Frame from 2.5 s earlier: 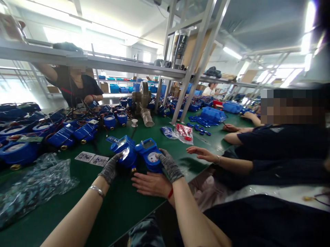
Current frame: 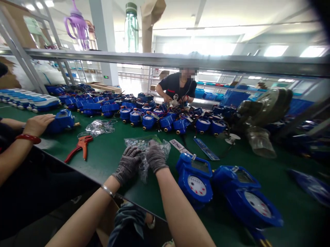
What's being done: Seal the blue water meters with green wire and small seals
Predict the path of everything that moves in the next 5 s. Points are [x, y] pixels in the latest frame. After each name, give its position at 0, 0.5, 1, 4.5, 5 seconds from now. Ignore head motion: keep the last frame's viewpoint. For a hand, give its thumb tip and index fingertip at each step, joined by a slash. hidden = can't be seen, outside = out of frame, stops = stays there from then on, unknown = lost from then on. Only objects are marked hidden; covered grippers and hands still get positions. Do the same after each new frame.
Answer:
clear plastic bag of seals: [147, 154] [146, 150] [148, 147] [143, 146] [143, 146]
bunch of small seals with green wires: hidden hidden hidden [165, 241] outside
left hand: [139, 161]/[143, 158] [143, 167]/[145, 153] [147, 161]/[147, 148] unknown

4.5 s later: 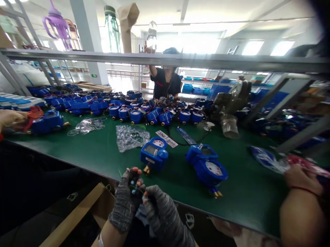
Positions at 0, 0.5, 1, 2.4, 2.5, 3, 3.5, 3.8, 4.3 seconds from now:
bunch of small seals with green wires: [136, 187] [141, 200] [120, 167] [134, 172] [132, 172] [130, 168] stops
small seal with green wire: hidden hidden hidden hidden [181, 157] [165, 163] [161, 161] [161, 161] [158, 161]
right hand: [149, 198]/[145, 193] [150, 219]/[148, 207] [175, 195]/[175, 183] unknown

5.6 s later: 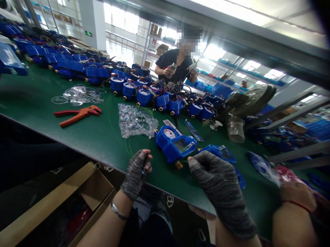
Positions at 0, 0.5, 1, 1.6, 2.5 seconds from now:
bunch of small seals with green wires: [145, 163] [158, 160] [173, 186] [181, 186] [182, 186]
small seal with green wire: [188, 161] [181, 155] [190, 182] [191, 189] [192, 188]
left hand: [148, 151]/[149, 152] [167, 169]/[164, 173] [176, 185]/[177, 184] [187, 184]/[182, 181] [190, 185]/[185, 182]
right hand: [189, 159]/[191, 165] [181, 159]/[181, 158] [186, 183]/[184, 176] [187, 192]/[187, 183] [188, 192]/[187, 183]

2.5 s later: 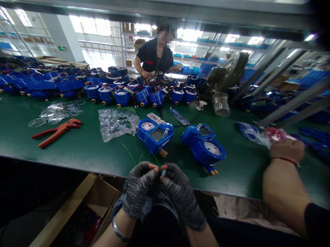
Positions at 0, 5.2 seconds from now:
bunch of small seals with green wires: [152, 173] [150, 155]
small seal with green wire: [163, 172] [156, 152]
left hand: [158, 169]/[155, 168] [157, 149]/[153, 160]

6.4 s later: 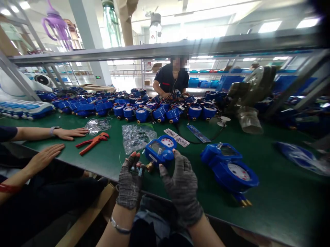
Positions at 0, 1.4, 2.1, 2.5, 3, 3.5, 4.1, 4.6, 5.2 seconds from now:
blue water meter: [160, 150] [174, 162] [162, 150] [163, 151] [160, 152] stops
bunch of small seals with green wires: hidden [150, 159] [143, 145] [146, 147] [142, 147] [155, 174] [159, 190] [163, 188] [163, 187]
small seal with green wire: hidden [189, 176] [186, 177] [176, 173] [168, 169] [162, 170] [179, 181] [177, 190] [176, 190]
right hand: [159, 165]/[169, 151] [194, 176]/[191, 175] [191, 177]/[192, 185] [177, 171]/[180, 181] [168, 169]/[172, 178] [164, 168]/[164, 169] [177, 184]/[176, 176] [175, 192]/[176, 185] [174, 193]/[176, 186]

